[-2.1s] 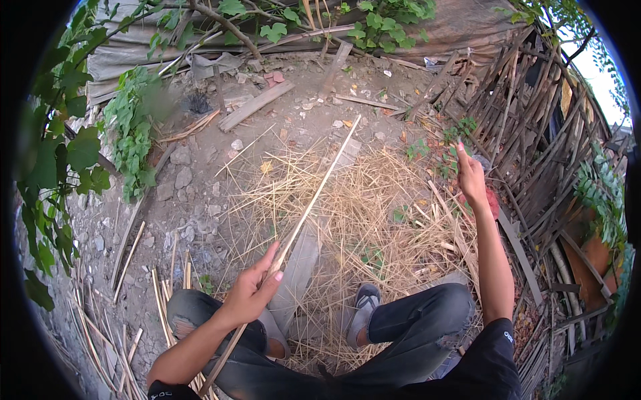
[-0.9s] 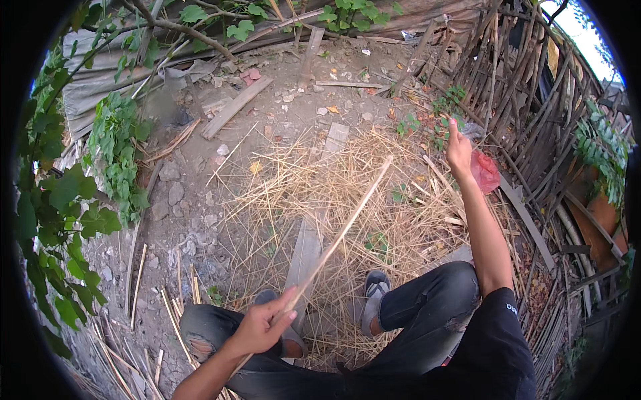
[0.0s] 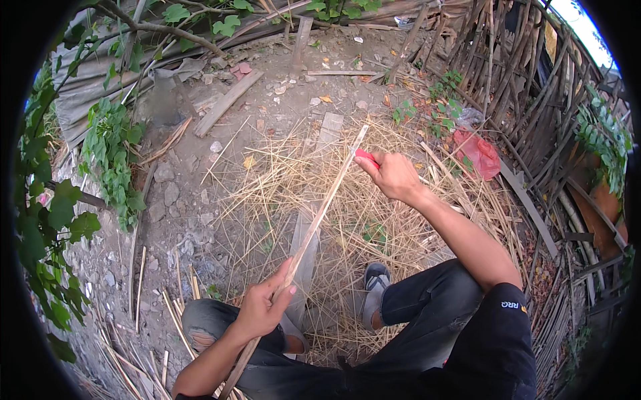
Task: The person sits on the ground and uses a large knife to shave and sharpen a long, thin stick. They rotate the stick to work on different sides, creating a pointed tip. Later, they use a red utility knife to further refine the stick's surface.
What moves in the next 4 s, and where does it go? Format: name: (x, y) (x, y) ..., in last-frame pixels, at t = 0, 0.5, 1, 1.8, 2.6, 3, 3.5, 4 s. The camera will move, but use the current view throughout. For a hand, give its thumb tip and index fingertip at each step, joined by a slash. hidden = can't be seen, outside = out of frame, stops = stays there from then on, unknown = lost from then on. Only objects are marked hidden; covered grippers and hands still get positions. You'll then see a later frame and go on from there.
thin bamboo strip: (301, 254) (323, 285) (179, 316) hidden hidden hidden hidden hidden
red utility knife: (366, 157) (442, 101) (460, 207) (468, 238) (443, 212) (506, 146) (469, 116) (299, 40)
wide bamboo stick: hidden hidden hidden (470, 209) (461, 208) (493, 157) (459, 85) (284, 184)
left hand: (291, 290)/(286, 260) (279, 332)/(280, 302) (185, 335)/(165, 317) (264, 337)/(247, 320) (272, 324)/(261, 315) (267, 316)/(259, 309) (171, 271)/(167, 257) (286, 192)/(277, 168)
right hand: (359, 160)/(373, 168) (437, 114)/(439, 131) (457, 207)/(462, 220) (466, 242)/(471, 238) (449, 215)/(449, 210) (500, 150)/(505, 147) (499, 39)/(500, 38) (271, 56)/(286, 65)

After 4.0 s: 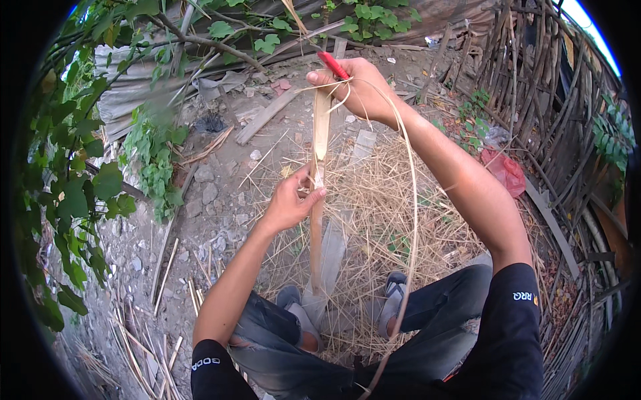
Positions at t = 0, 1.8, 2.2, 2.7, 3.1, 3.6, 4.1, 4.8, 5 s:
red utility knife: (333, 65) (424, 273) stops
wide bamboo stick: (319, 180) (266, 192) (273, 190) (275, 189) (273, 195) (288, 193) (287, 200) (282, 205) (281, 208)
large dark-bladed knife: hidden (488, 314) (496, 290) (510, 194) (327, 187) (335, 256) (353, 195) (328, 246) (323, 249)
left hand: (320, 190)/(314, 170) (165, 118)/(205, 90) (220, 116)/(230, 110) (227, 102)/(246, 103) (221, 125)/(249, 142) (239, 121)/(266, 135) (243, 123)/(266, 136) (236, 139)/(260, 149) (237, 141)/(260, 152)
right hand: (312, 76)/(324, 83) (492, 338)/(498, 331) (492, 321)/(490, 321) (526, 227)/(524, 231) (385, 208)/(388, 213) (346, 273)/(351, 277) (378, 247)/(357, 235) (344, 267)/(347, 273) (342, 268)/(346, 285)

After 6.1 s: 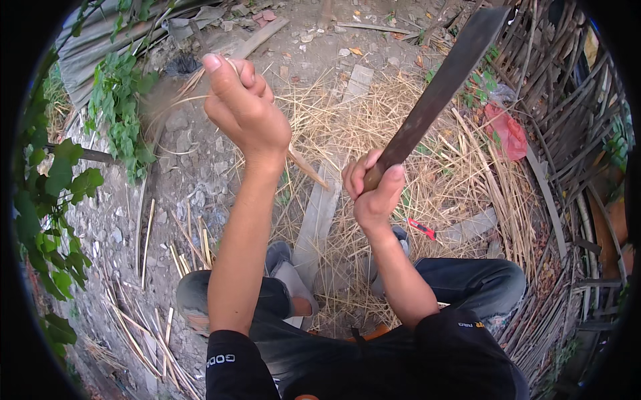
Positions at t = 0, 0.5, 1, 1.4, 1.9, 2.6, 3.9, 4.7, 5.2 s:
wide bamboo stick: (295, 157) (288, 156) (308, 160) (315, 163) (320, 167) (277, 155) (271, 171) (287, 168) (283, 93)
large dark-bladed knife: (426, 110) (336, 200) (412, 155) (338, 207) (408, 175) (363, 134) (348, 200) (309, 147) (315, 110)
left hand: (205, 58)/(251, 89) (181, 78)/(234, 93) (223, 44)/(274, 74) (222, 52)/(278, 79) (238, 44)/(289, 77) (167, 73)/(218, 87) (155, 106)/(212, 92) (192, 90)/(233, 75) (233, 122)/(240, 98)
right hand: (405, 168)/(368, 166) (348, 211)/(346, 224) (393, 196)/(358, 199) (350, 217)/(348, 234) (385, 209)/(358, 210) (377, 158)/(353, 181) (337, 208)/(345, 219) (317, 185)/(326, 179) (312, 164)/(326, 169)

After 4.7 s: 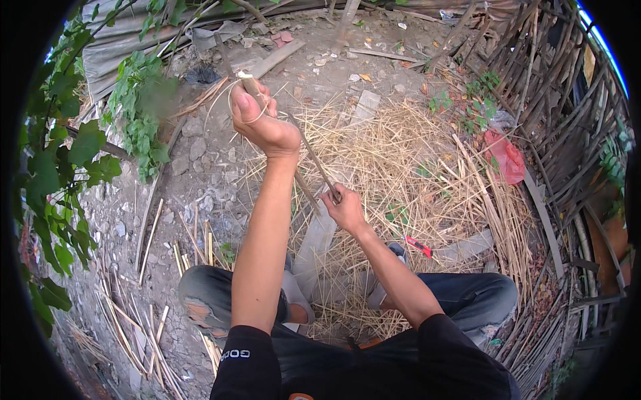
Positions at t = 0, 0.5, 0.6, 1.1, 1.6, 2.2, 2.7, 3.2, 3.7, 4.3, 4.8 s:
wide bamboo stick: (297, 175) (297, 111) (316, 120) (363, 126) (360, 139) (306, 169) (293, 151) (301, 137) (302, 133) (303, 143) (323, 136)
large dark-bladed knife: (317, 162) (324, 128) (346, 114) (377, 103) (380, 105) (390, 127) (383, 163) (416, 115) (330, 201) (327, 200) (333, 199)
thin bamboo sliver: hidden hidden hidden hidden hidden (398, 174) (392, 126) (266, 132) (266, 132) (266, 132) hidden
left hand: (231, 95)/(262, 89) (256, 129)/(262, 110) (288, 158)/(296, 142) (334, 173)/(321, 185) (329, 169)/(313, 177) (294, 183)/(297, 175) (315, 173)/(315, 170) (315, 151)/(311, 158) (316, 156)/(303, 161) (288, 93)/(300, 119) (306, 80)/(318, 111)
right hand: (322, 197)/(330, 193) (319, 176)/(331, 181) (321, 168)/(336, 173) (338, 163)/(356, 168) (341, 162)/(356, 166) (367, 151)/(370, 150) (377, 158)/(372, 162) (430, 159)/(401, 153) (337, 214)/(335, 226) (338, 217)/(326, 232) (338, 211)/(335, 224)

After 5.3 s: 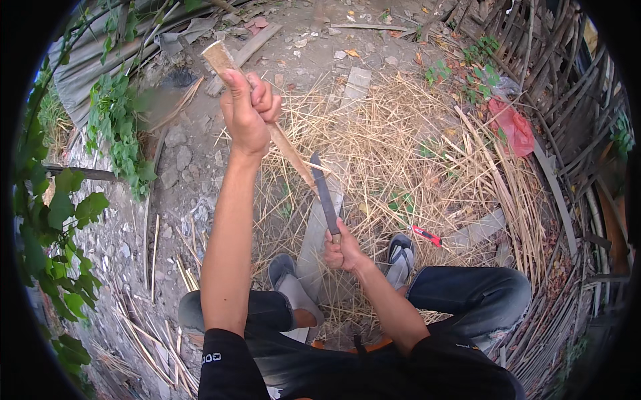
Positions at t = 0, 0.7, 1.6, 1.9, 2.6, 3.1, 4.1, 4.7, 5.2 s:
wide bamboo stick: (278, 138) (257, 144) (265, 149) (272, 155) (274, 159) (267, 158) (289, 165) (313, 153) (277, 174)
large dark-bladed knife: (325, 200) (437, 105) (390, 105) (324, 198) (315, 157) (335, 210) (342, 209) (355, 213) (345, 177)
left hand: (222, 73)/(252, 104) (193, 83)/(228, 103) (205, 82)/(234, 110) (212, 82)/(243, 110) (219, 85)/(251, 112) (199, 104)/(238, 126) (229, 108)/(265, 137) (263, 83)/(293, 121) (198, 119)/(239, 126)
right hand: (338, 221)/(331, 240) (413, 193)/(358, 201) (392, 167)/(351, 182) (336, 214)/(342, 231) (322, 208)/(318, 222) (349, 223)/(344, 241) (353, 217)/(348, 231) (358, 230)/(362, 242) (359, 199)/(351, 218)

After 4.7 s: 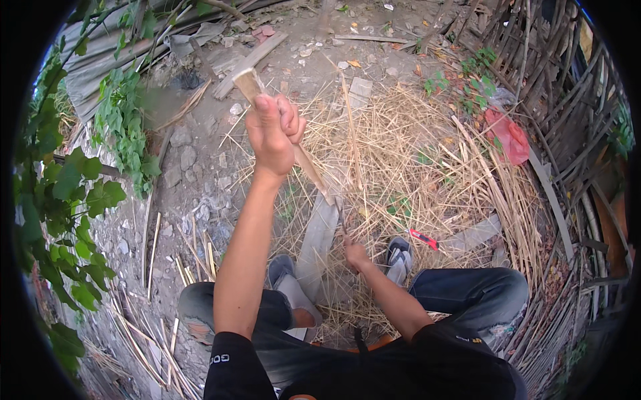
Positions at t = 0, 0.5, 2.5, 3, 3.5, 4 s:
wide bamboo stick: (297, 153) (268, 173) (264, 174) (250, 144) (233, 159) (230, 147)
large dark-bladed knife: (343, 220) (330, 183) (327, 154) (318, 223) (395, 62) (319, 217)
left hand: (255, 94)/(280, 127) (199, 125)/(234, 133) (181, 156)/(218, 143) (218, 130)/(255, 131) (196, 139)/(229, 137) (203, 142)/(231, 131)
right hand: (346, 235)/(351, 247) (344, 202)/(338, 221) (342, 173)/(323, 195) (328, 233)/(328, 243) (420, 84)/(359, 98) (333, 222)/(329, 236)

